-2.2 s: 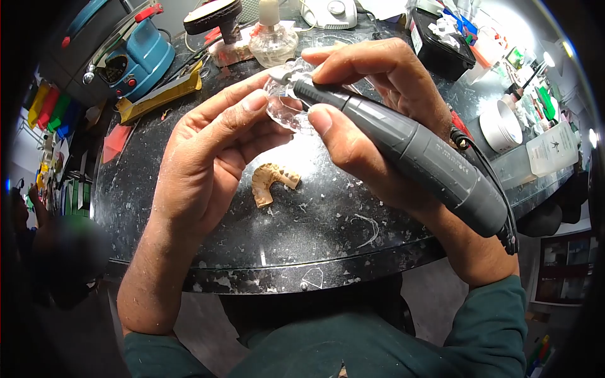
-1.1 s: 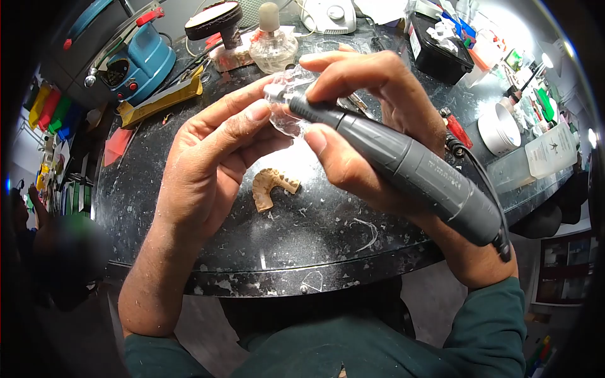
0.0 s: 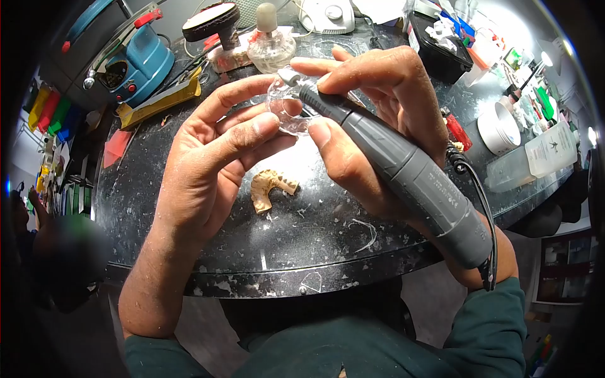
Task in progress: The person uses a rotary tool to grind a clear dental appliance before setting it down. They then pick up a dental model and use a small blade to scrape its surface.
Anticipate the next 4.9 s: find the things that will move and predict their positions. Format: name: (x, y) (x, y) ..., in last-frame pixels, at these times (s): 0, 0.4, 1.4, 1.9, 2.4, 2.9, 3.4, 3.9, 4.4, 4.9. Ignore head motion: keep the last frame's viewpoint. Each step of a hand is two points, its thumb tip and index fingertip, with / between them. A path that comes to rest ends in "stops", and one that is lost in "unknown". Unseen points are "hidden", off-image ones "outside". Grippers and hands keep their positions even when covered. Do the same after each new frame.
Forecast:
dark gray rotary tool: (401, 170) (407, 163) (404, 170) (399, 177) (392, 177) (392, 177) (383, 189) (384, 191) (385, 188) (391, 188)
left hand: (259, 117)/(270, 79) (262, 120)/(265, 72) (262, 117)/(282, 85) (257, 116)/(273, 81) (259, 120)/(274, 76) (261, 126)/(272, 77) (264, 125)/(274, 79) (262, 126)/(269, 78) (261, 127)/(259, 84) (257, 126)/(254, 88)
right hand: (331, 131)/(337, 77) (320, 134)/(343, 79) (334, 129)/(336, 79) (309, 140)/(333, 91) (328, 144)/(330, 93) (329, 143)/(341, 87) (303, 150)/(319, 113) (300, 154)/(316, 119) (303, 145)/(323, 106) (305, 157)/(322, 116)

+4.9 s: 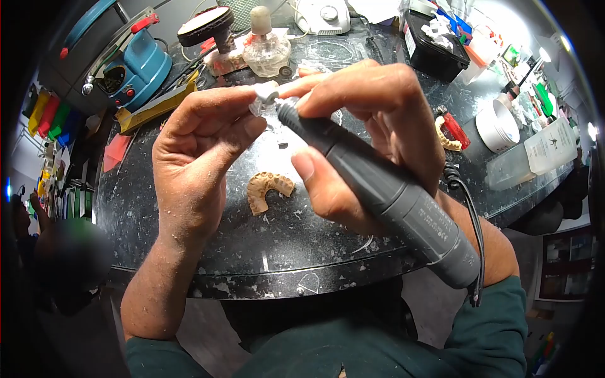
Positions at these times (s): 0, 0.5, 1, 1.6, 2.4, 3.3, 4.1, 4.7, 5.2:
dark gray rotary tool: (381, 189) (383, 187) (380, 186) (381, 186) (384, 183) (387, 183) (408, 144) (389, 168) (387, 167)
clear dental appliance: (268, 112) (267, 115) (276, 114) (276, 112) (272, 118) (256, 104) (281, 120) (274, 106) (272, 107)
left hand: (250, 130)/(246, 92) (248, 128)/(250, 93) (254, 130)/(260, 87) (255, 129)/(261, 86) (243, 116)/(255, 81) (246, 123)/(251, 77) (251, 128)/(271, 95) (243, 118)/(258, 88) (244, 120)/(257, 87)
right hand: (296, 159)/(308, 119) (298, 158)/(311, 118) (299, 148)/(308, 117) (303, 142)/(317, 109) (320, 148)/(318, 95) (302, 159)/(321, 101) (324, 92)/(319, 41) (317, 127)/(317, 77) (318, 129)/(314, 77)

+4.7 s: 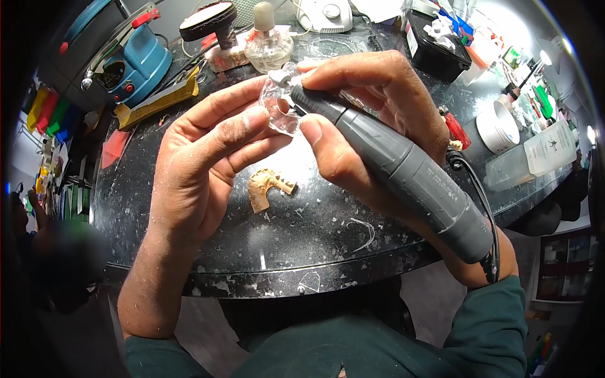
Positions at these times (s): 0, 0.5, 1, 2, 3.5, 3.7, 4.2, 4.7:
dark gray rotary tool: (395, 165) (393, 165) (402, 167) (388, 170) (394, 176) (396, 173) (406, 170) (414, 163)
right hand: (323, 123)/(325, 72) (324, 125)/(323, 73) (329, 131)/(327, 80) (297, 140)/(312, 90) (306, 140)/(326, 92) (305, 140)/(324, 91) (322, 138)/(330, 85) (326, 129)/(349, 73)

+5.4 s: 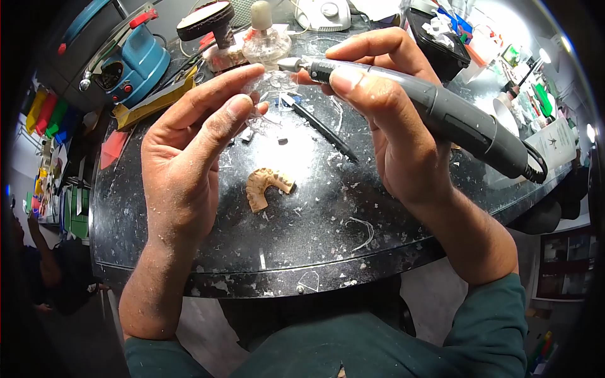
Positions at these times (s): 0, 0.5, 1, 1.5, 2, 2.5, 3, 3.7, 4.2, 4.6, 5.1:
dark gray rotary tool: (427, 106) (426, 120) (419, 124) (370, 38) (361, 69) stops
clear dental appliance: (265, 96) (266, 98) (271, 100) (269, 150) (268, 182) stops
pink dental arch model: hidden hidden hidden hidden (114, 257) (118, 217) (193, 197) (264, 130) (262, 125) (268, 130) (271, 123)
left hand: (234, 112)/(245, 71) (236, 107)/(244, 80) (246, 111)/(250, 87) (245, 106)/(250, 106) (129, 253)/(118, 238) (136, 227)/(100, 228) (152, 218)/(171, 178) (219, 134)/(265, 123) (212, 120)/(246, 105) (221, 134)/(247, 125) (211, 120)/(254, 115)
right hand: (352, 83)/(337, 55) (339, 95)/(336, 55) (332, 101)/(334, 56) (359, 65)/(377, 87) (364, 88)/(392, 89) (350, 57)/(368, 52) (270, 186)/(258, 130) (306, 138)/(297, 104) (307, 133)/(300, 102) (305, 141)/(293, 110) (310, 138)/(299, 107)

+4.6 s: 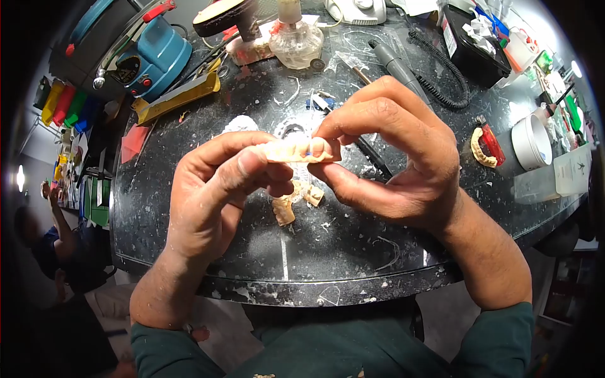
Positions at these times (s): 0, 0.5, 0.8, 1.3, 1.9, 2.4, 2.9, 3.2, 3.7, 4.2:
pink dental arch model: (299, 151) (303, 143) (315, 148) (311, 165) (307, 155) (304, 157) (284, 153) (270, 150) (267, 161) (267, 159)
left hand: (245, 155)/(275, 140) (234, 137)/(282, 127) (255, 139)/(288, 131) (274, 167)/(291, 131) (265, 164)/(280, 132) (259, 165)/(281, 130) (262, 177)/(252, 99) (267, 184)/(219, 87) (269, 218)/(218, 104) (271, 201)/(219, 95)
right hand: (339, 163)/(329, 132) (345, 160)/(336, 128) (344, 164)/(334, 131) (328, 183)/(314, 147) (326, 177)/(325, 136) (322, 182)/(324, 145) (318, 186)/(311, 137) (318, 181)/(301, 122) stops

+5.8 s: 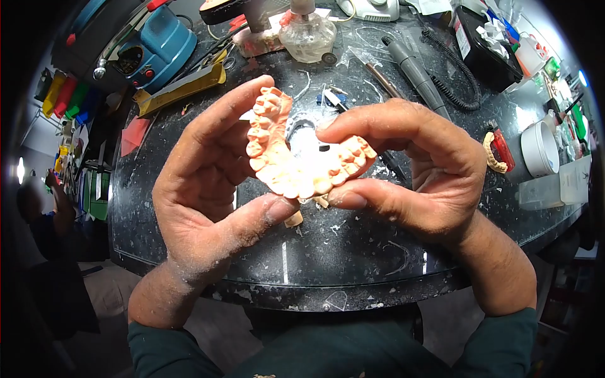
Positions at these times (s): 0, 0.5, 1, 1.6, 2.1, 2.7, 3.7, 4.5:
pink dental arch model: (293, 168) (294, 170) (280, 158) (262, 131) (188, 109) (198, 70) (275, 136) (251, 113)
left hand: (299, 210)/(246, 83) (302, 212)/(247, 86) (279, 200)/(208, 77) (237, 138)/(263, 104) (152, 87)/(191, 79) (170, 78)/(201, 59) (288, 191)/(254, 62) (209, 100)/(265, 88)
right hand: (340, 218)/(334, 133) (342, 216)/(337, 134) (343, 176)/(330, 93) (347, 138)/(347, 110) (393, 79)/(383, 84) (440, 42)/(435, 58) (396, 89)/(398, 78) (444, 41)/(439, 58)

